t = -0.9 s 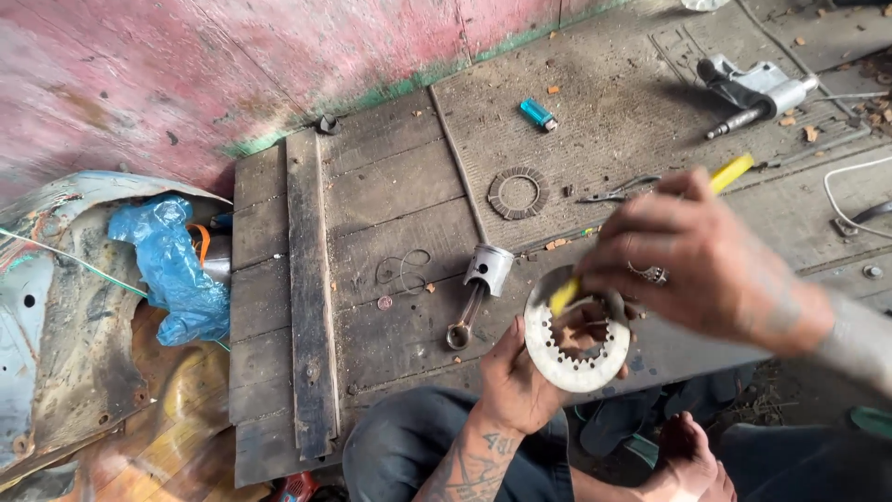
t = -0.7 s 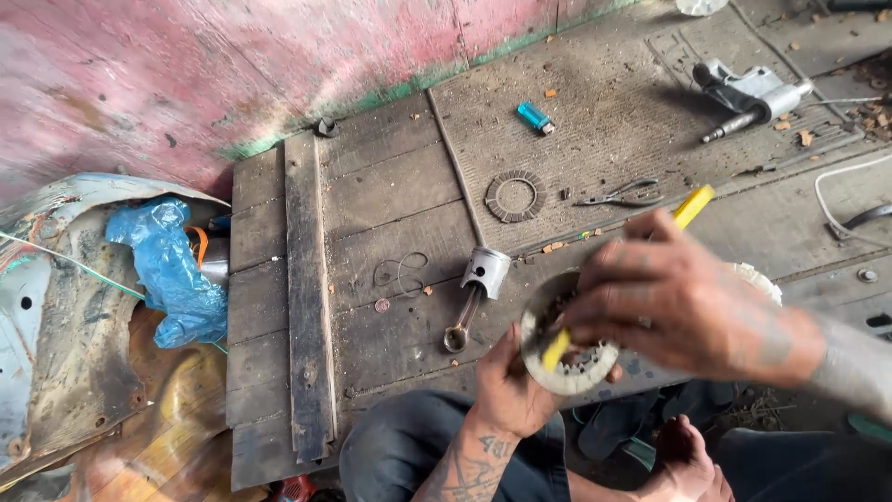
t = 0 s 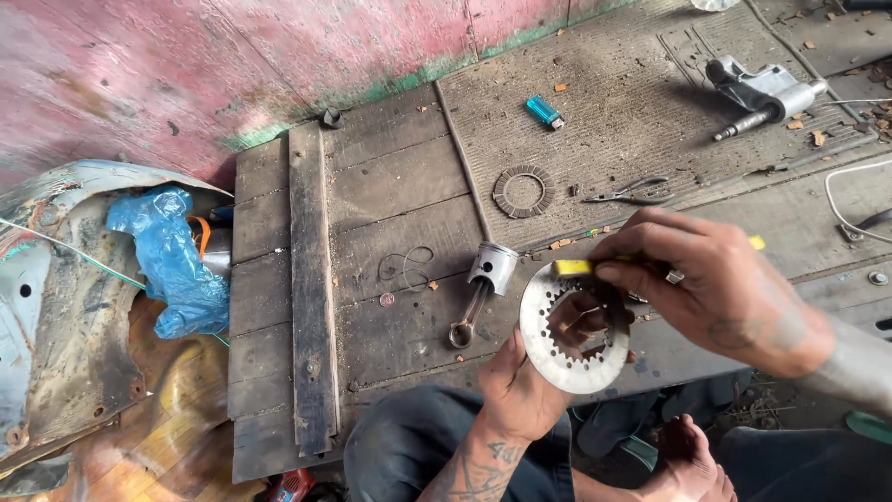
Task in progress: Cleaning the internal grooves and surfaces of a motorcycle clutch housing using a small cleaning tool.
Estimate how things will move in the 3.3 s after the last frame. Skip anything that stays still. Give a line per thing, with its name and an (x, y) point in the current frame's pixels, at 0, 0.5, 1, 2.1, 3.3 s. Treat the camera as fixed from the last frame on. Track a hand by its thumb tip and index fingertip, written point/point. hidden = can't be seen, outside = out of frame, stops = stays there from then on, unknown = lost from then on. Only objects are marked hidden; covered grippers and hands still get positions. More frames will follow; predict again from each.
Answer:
toothed steel clutch plate: (574, 326) (564, 318) (561, 317) (563, 306) (531, 309)
yellow cleaning brush: (655, 257) (668, 232) (639, 278) (643, 272) (688, 225)
left hand: (519, 330)/(583, 281) (507, 311)/(563, 264) (518, 336)/(552, 269) (521, 330)/(542, 261) (457, 305)/(563, 267)
right hand: (609, 278)/(598, 261) (603, 264)/(601, 248) (592, 302)/(585, 288) (590, 293)/(589, 283) (660, 240)/(644, 225)

